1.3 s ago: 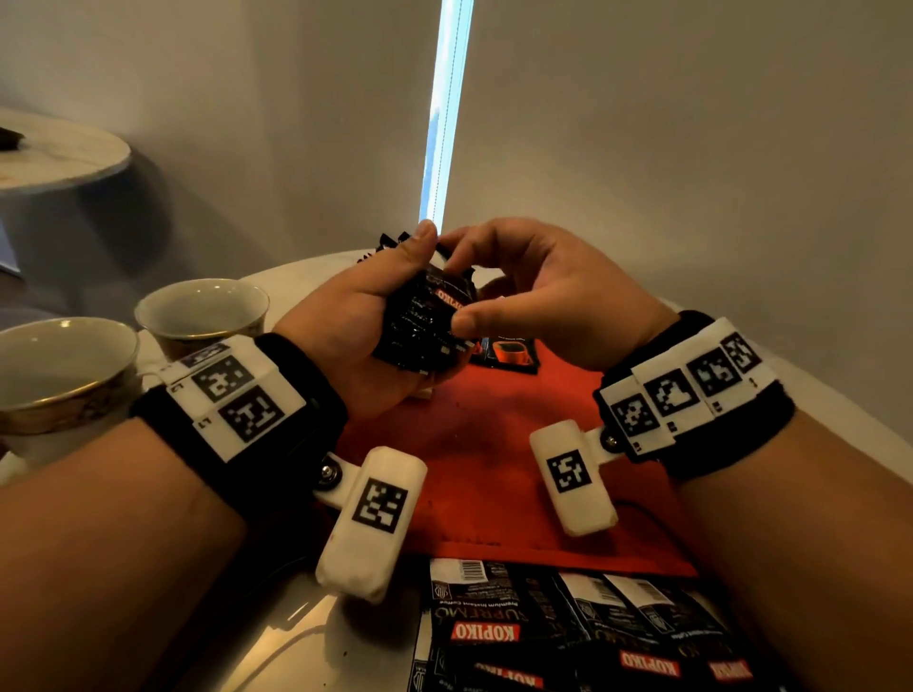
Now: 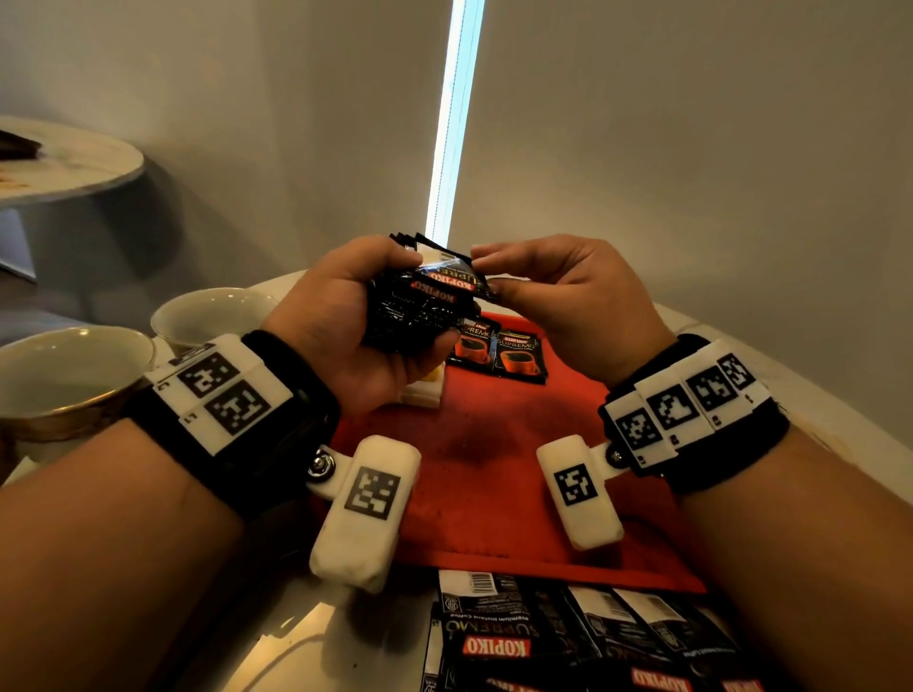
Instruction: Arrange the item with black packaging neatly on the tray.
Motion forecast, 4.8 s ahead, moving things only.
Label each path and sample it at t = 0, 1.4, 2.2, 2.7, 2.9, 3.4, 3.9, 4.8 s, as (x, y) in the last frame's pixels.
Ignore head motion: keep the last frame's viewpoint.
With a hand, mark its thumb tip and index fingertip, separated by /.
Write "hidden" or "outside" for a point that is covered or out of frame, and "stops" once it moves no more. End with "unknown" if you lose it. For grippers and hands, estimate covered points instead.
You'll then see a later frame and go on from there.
bunch of black coffee sachets: (421, 297) (406, 286) (406, 289) (415, 292) (416, 292) (418, 302) (411, 308) (412, 308)
black Kopiko coffee sachet: hidden hidden hidden hidden hidden hidden (518, 274) (523, 357)
left hand: (429, 259)/(462, 277) (404, 245)/(438, 260) (408, 248)/(438, 263) (421, 253)/(447, 267) (422, 250)/(448, 265) (428, 248)/(458, 274) (424, 249)/(460, 292) (424, 249)/(465, 290)
right hand: (489, 289)/(479, 266) (499, 352)/(494, 341) (501, 343)/(496, 337) (504, 292)/(493, 261) (484, 292)/(471, 234) (474, 279)/(466, 255) (536, 265)/(541, 255) (538, 346)/(538, 334)

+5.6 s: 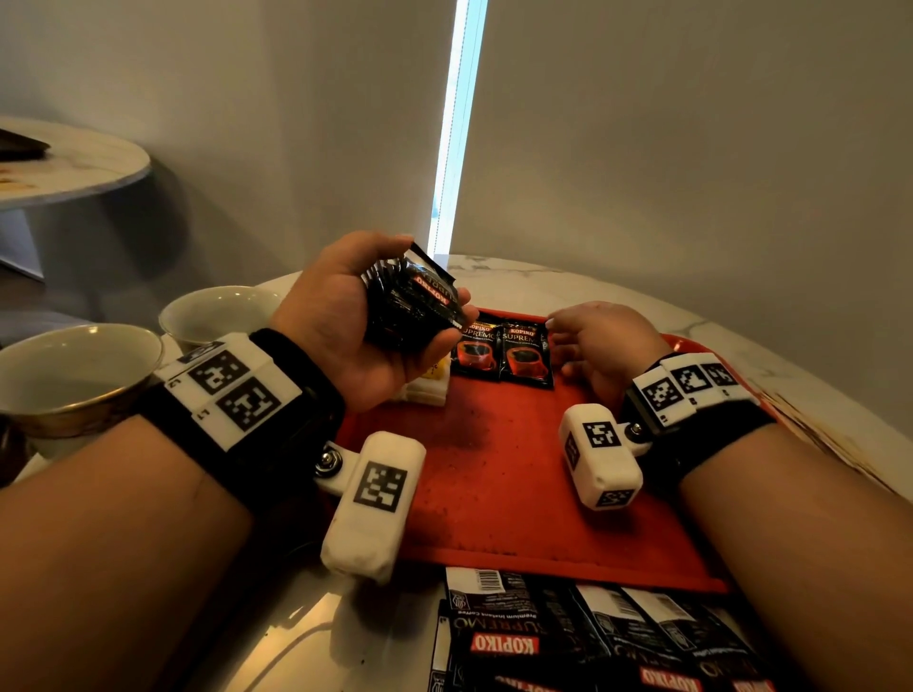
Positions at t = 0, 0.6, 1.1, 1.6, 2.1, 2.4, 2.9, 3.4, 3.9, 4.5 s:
black Kopiko coffee sachet: hidden hidden hidden (509, 272) (488, 346) (481, 355) stops
left hand: (419, 241)/(468, 283) (420, 257)/(456, 272) (428, 259)/(455, 277) (417, 265)/(446, 282) (407, 250)/(430, 267) (408, 251)/(433, 268) (407, 250)/(439, 269) (412, 252)/(436, 272) (425, 271)/(459, 283) (434, 273)/(463, 290)
right hand: (550, 325)/(547, 325) (491, 314)/(466, 254) (475, 314)/(461, 275) (533, 264)/(534, 265) (514, 336)/(514, 327) (511, 344)/(500, 336) (504, 344)/(496, 338) (500, 333)/(497, 330) (506, 303)/(490, 269) (480, 319)/(470, 279)

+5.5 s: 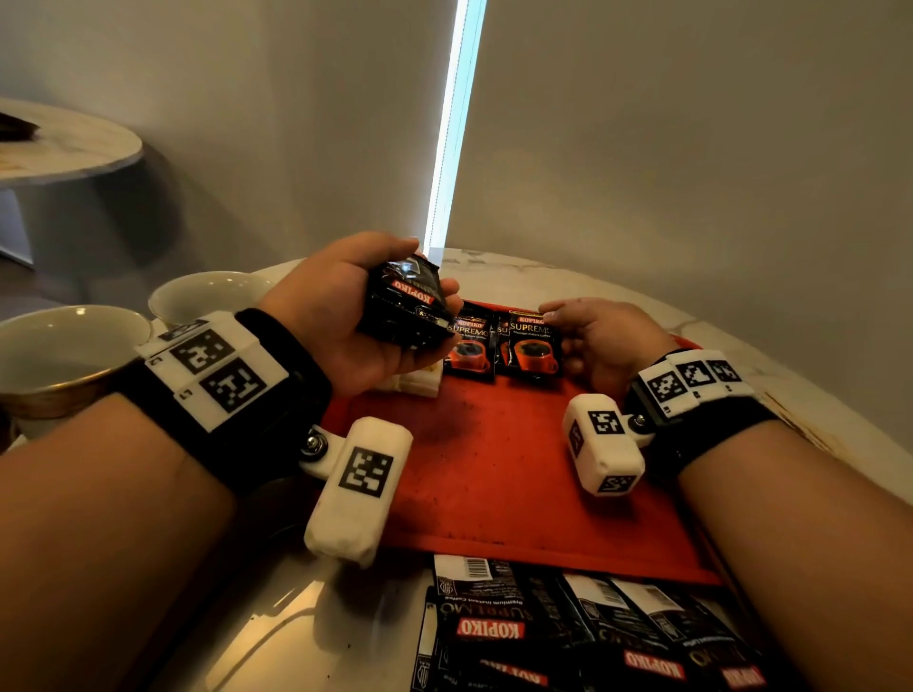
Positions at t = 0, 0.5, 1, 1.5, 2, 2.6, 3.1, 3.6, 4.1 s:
bunch of black coffee sachets: (408, 302) (408, 307) (403, 302) (417, 292) (420, 278) (421, 284) (401, 297) (402, 299) (415, 323)
black Kopiko coffee sachet: hidden hidden hidden hidden hidden hidden (502, 284) (478, 354) (477, 356)
left hand: (425, 244)/(456, 275) (428, 247)/(450, 273) (414, 227)/(452, 274) (417, 242)/(464, 269) (421, 240)/(450, 249) (424, 243)/(451, 270) (408, 240)/(418, 260) (407, 242)/(418, 259) (426, 268)/(444, 294)
right hand: (549, 323)/(539, 315) (538, 333)/(536, 323) (538, 329)/(537, 324) (548, 307)/(551, 306) (519, 252)/(506, 231) (473, 294)/(461, 260) (523, 260)/(531, 258) (506, 325)/(504, 319) (503, 323)/(505, 320)

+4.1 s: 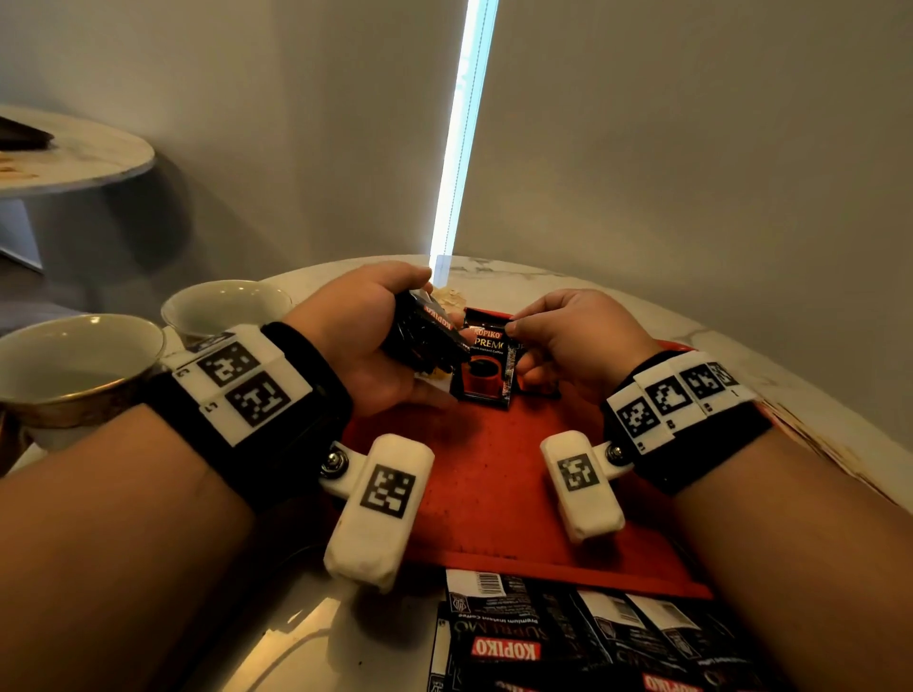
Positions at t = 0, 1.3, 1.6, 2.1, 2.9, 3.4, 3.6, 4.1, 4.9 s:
bunch of black coffee sachets: (425, 332) (438, 344) (439, 345) (430, 331) (424, 290) (430, 299) (432, 302) (423, 318) (417, 312)
black Kopiko coffee sachet: hidden hidden hidden hidden hidden hidden hidden (536, 260) (534, 383)
left hand: (437, 278)/(454, 303) (445, 284)/(461, 302) (445, 284)/(459, 300) (434, 269)/(453, 285) (415, 260)/(443, 237) (429, 259)/(458, 253) (432, 258)/(463, 262) (429, 271)/(455, 286) (421, 263)/(452, 280)
right hand: (512, 332)/(514, 330) (513, 323)/(513, 343) (511, 320)/(509, 337) (497, 323)/(495, 346) (507, 293)/(496, 256) (487, 314)/(476, 276) (482, 313)/(479, 286) (572, 227)/(569, 220) (553, 348)/(545, 348)

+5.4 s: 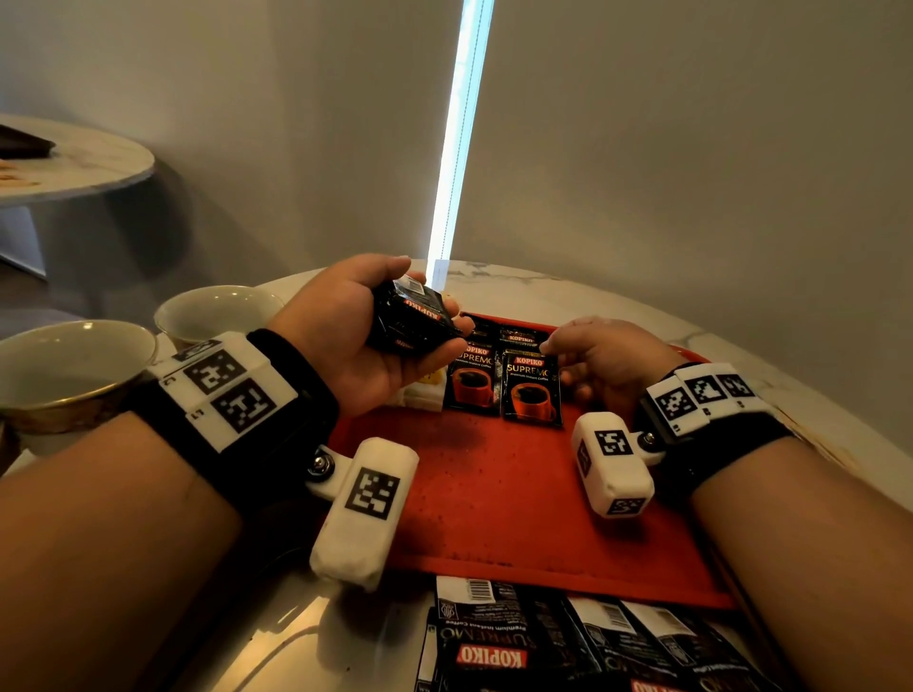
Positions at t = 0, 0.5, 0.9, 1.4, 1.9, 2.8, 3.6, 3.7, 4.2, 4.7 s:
left hand: (419, 261)/(443, 283) (415, 259)/(441, 277) (413, 260)/(442, 276) (414, 258)/(444, 278) (417, 261)/(445, 275) (410, 281)/(445, 272) (408, 274)/(439, 265) (407, 274)/(439, 265) (409, 279)/(441, 268) (420, 277)/(446, 291)
right hand: (544, 350)/(552, 346) (550, 349)/(557, 349) (546, 370)/(552, 365) (552, 363)/(560, 348) (546, 359)/(554, 342) (541, 301)/(548, 314) (534, 418)/(552, 383) (534, 415)/(552, 389) (518, 402)/(548, 385) (462, 335)/(430, 288)

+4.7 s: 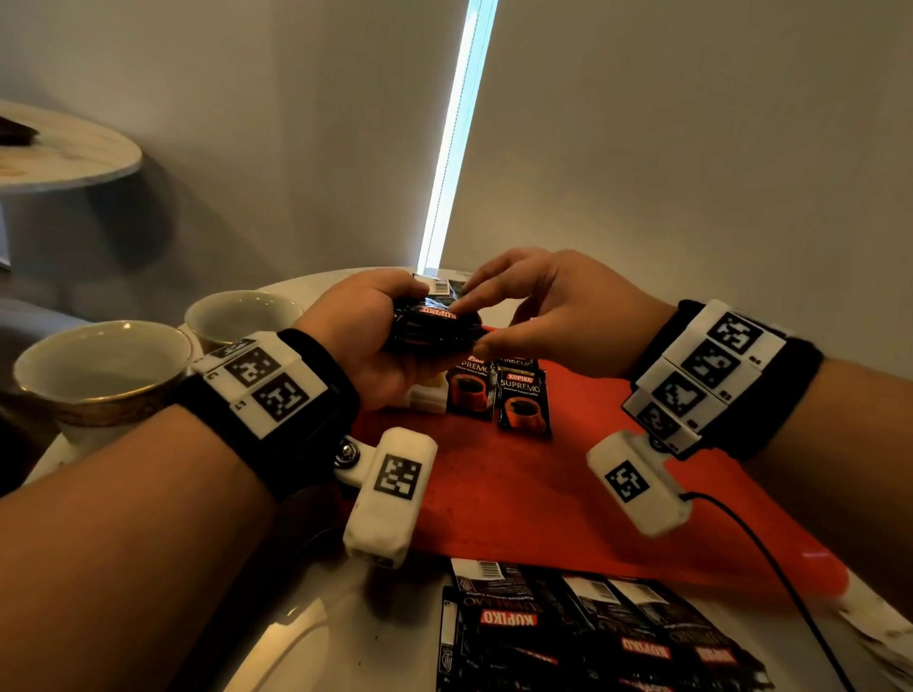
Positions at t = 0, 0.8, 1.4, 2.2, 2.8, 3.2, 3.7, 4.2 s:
bunch of black coffee sachets: (434, 322) (418, 342) (440, 360) (440, 360) (441, 357) (428, 335) (437, 328) (451, 335)
black Kopiko coffee sachet: hidden (490, 392) (479, 395) (472, 403) stops
left hand: (433, 291)/(452, 304) (430, 301)/(445, 316) (450, 319)/(472, 338) (454, 319)/(475, 340) (451, 314)/(473, 327) (431, 273)/(444, 292) (427, 304)/(457, 308) (451, 308)/(478, 318)
right hand: (474, 346)/(448, 304) (520, 367)/(508, 356) (494, 363)/(489, 359) (523, 421)/(540, 395) (519, 397)/(534, 369) (486, 427)/(475, 358) (498, 380)/(484, 320) (492, 339)/(482, 333)

